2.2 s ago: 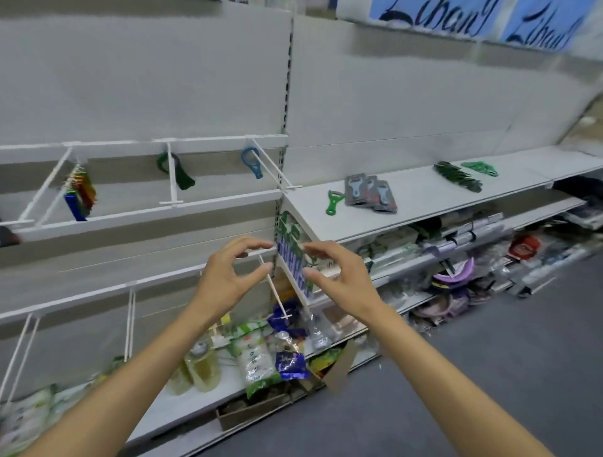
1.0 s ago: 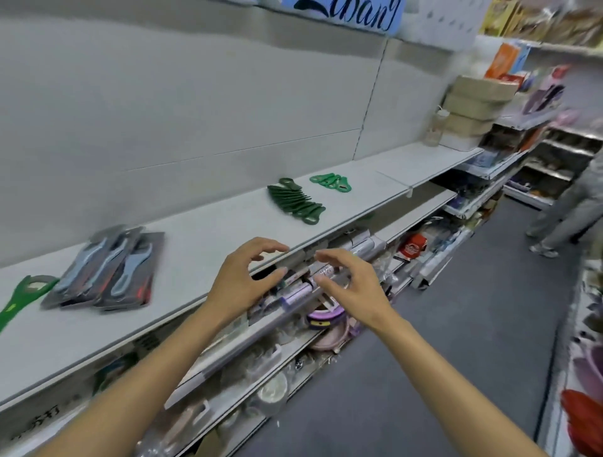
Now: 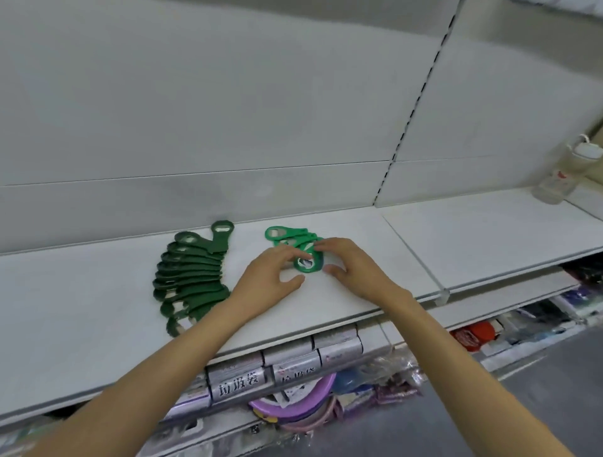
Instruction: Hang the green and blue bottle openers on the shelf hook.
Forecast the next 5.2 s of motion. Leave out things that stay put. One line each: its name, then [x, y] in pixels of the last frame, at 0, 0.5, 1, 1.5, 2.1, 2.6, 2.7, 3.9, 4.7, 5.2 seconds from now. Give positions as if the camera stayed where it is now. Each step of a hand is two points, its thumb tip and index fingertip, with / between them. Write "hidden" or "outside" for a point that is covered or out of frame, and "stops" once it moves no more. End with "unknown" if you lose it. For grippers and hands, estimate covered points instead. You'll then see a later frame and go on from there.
blue round-head bottle opener: hidden hidden [318, 247] [269, 230] outside hidden hidden hidden outside outside
green round-head bottle opener: [308, 260] [308, 256] [295, 246] [276, 218] outside hidden hidden hidden hidden hidden
left hand: [302, 278]/[310, 259] [304, 269]/[313, 250] [297, 257]/[301, 237] [268, 236]/[274, 233] outside unknown
right hand: [327, 267]/[318, 247] [315, 264]/[311, 243] [334, 262]/[328, 254] [278, 234]/[264, 241] outside unknown

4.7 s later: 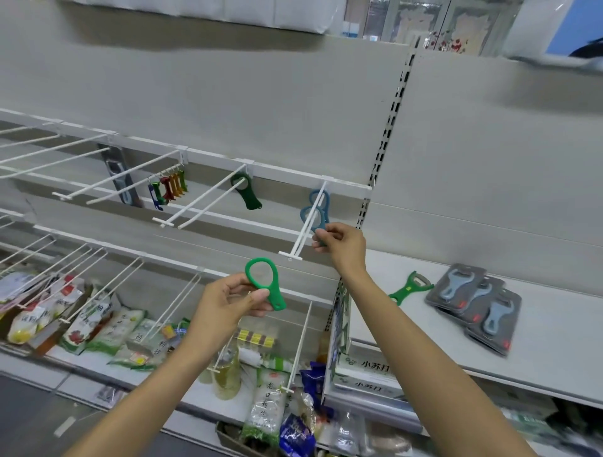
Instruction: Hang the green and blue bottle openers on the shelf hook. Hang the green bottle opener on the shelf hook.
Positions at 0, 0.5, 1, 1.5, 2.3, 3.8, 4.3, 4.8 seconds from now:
blue round-head bottle opener: [314, 223] [320, 208] stops
green round-head bottle opener: [267, 281] [268, 278] [267, 278] [298, 285] [299, 256] [318, 212] stops
left hand: [264, 295]/[267, 282] [269, 290]/[272, 277] [267, 289]/[269, 277] [297, 297]/[299, 288] [282, 257]/[285, 253] [275, 270]/[286, 265] [398, 283]/[396, 269] [386, 278]/[390, 277]
right hand: [321, 234]/[319, 234] [328, 218]/[324, 219] [330, 234]/[332, 230] [305, 303]/[302, 292] [304, 278]/[301, 267] [345, 240]/[343, 228] [439, 282]/[437, 270] [531, 352]/[534, 339]

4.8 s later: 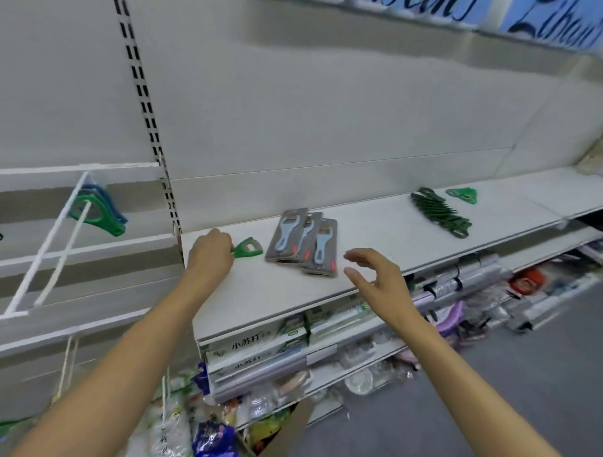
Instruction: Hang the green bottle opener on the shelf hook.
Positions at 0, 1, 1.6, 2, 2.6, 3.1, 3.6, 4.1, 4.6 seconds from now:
green Y-shaped bottle opener: [242, 250] [439, 222] [474, 197] [472, 191] [472, 192] [462, 211] [437, 275] outside outside
green round-head bottle opener: hidden [461, 192] [461, 192] [463, 191] [466, 174] [450, 183] [414, 227] [326, 343] [162, 333]
left hand: [223, 255]/[228, 252] [437, 233]/[441, 226] [476, 202]/[473, 196] [477, 193]/[471, 191] [479, 195]/[471, 192] [467, 216]/[459, 211] [441, 281]/[435, 275] outside/[326, 452] outside
right hand: [345, 269]/[346, 256] [485, 253]/[485, 238] [507, 211]/[503, 204] [474, 191]/[467, 187] [472, 177]/[470, 177] [459, 187]/[458, 185] [427, 233]/[429, 230] [354, 355]/[344, 348] [187, 343]/[176, 341]

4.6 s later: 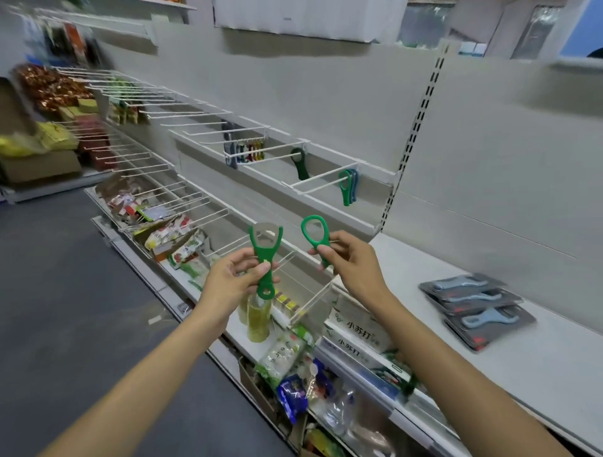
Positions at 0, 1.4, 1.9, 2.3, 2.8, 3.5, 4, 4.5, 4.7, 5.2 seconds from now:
green Y-shaped bottle opener: [266, 256] [274, 214] [275, 211] [270, 209] [257, 205] [167, 182] [124, 151] [142, 131] [145, 125] [150, 125]
green round-head bottle opener: [318, 236] [337, 189] [342, 187] stops
left hand: [267, 266]/[268, 255] [269, 220]/[275, 215] [272, 216]/[277, 211] [269, 214]/[275, 205] [257, 209]/[258, 203] [143, 174]/[148, 170] [85, 124]/[89, 119] [113, 103]/[116, 97] [122, 103]/[125, 101] [122, 102]/[127, 102]
right hand: [322, 247]/[319, 243] [337, 197]/[336, 200] [342, 195]/[340, 195] [342, 196]/[346, 197] [263, 222]/[261, 215] [169, 194]/[167, 194] [126, 162]/[120, 159] [144, 140]/[142, 139] [147, 134]/[145, 132] [149, 134]/[147, 131]

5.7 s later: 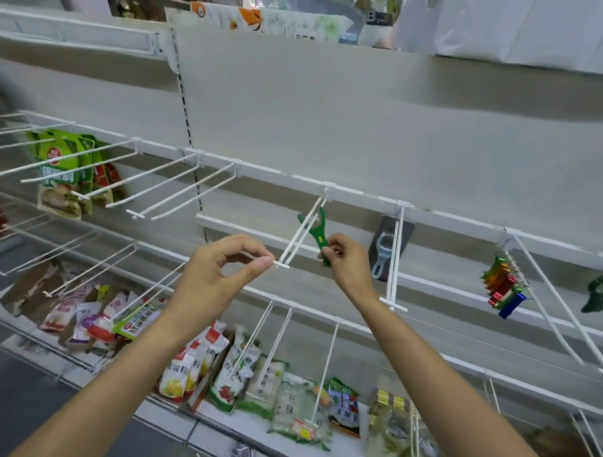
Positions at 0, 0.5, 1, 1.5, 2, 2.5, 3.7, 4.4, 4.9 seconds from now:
green Y-shaped bottle opener: [318, 232] [325, 218] stops
left hand: [269, 262]/[273, 259] [268, 264]/[273, 260] [269, 286]/[275, 271] [368, 365]/[383, 343] outside outside outside outside outside
right hand: [327, 251]/[322, 252] [333, 234]/[327, 232] [341, 270]/[345, 253] [409, 389]/[420, 357] outside outside outside outside outside

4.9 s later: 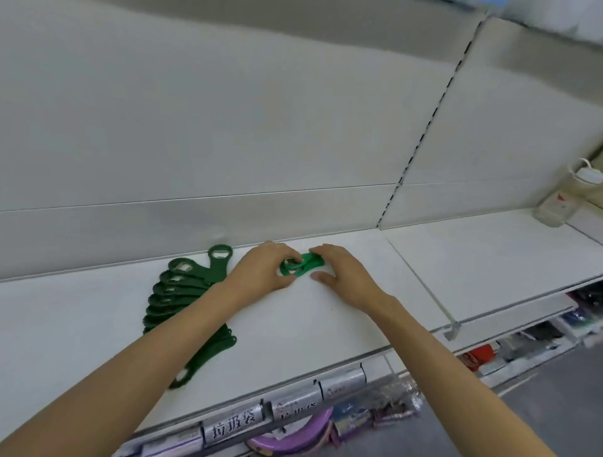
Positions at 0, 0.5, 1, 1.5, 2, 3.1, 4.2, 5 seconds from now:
green round-head bottle opener: [302, 263] [299, 247] [216, 252] outside hidden hidden hidden hidden
green round-head bottle opener: [295, 269] [293, 258] [204, 279] outside hidden hidden hidden hidden
left hand: [295, 276]/[301, 258] [294, 255]/[290, 240] [208, 274]/[189, 258] outside unknown
right hand: [313, 273]/[312, 251] [312, 253]/[311, 259] [228, 273]/[223, 268] outside unknown

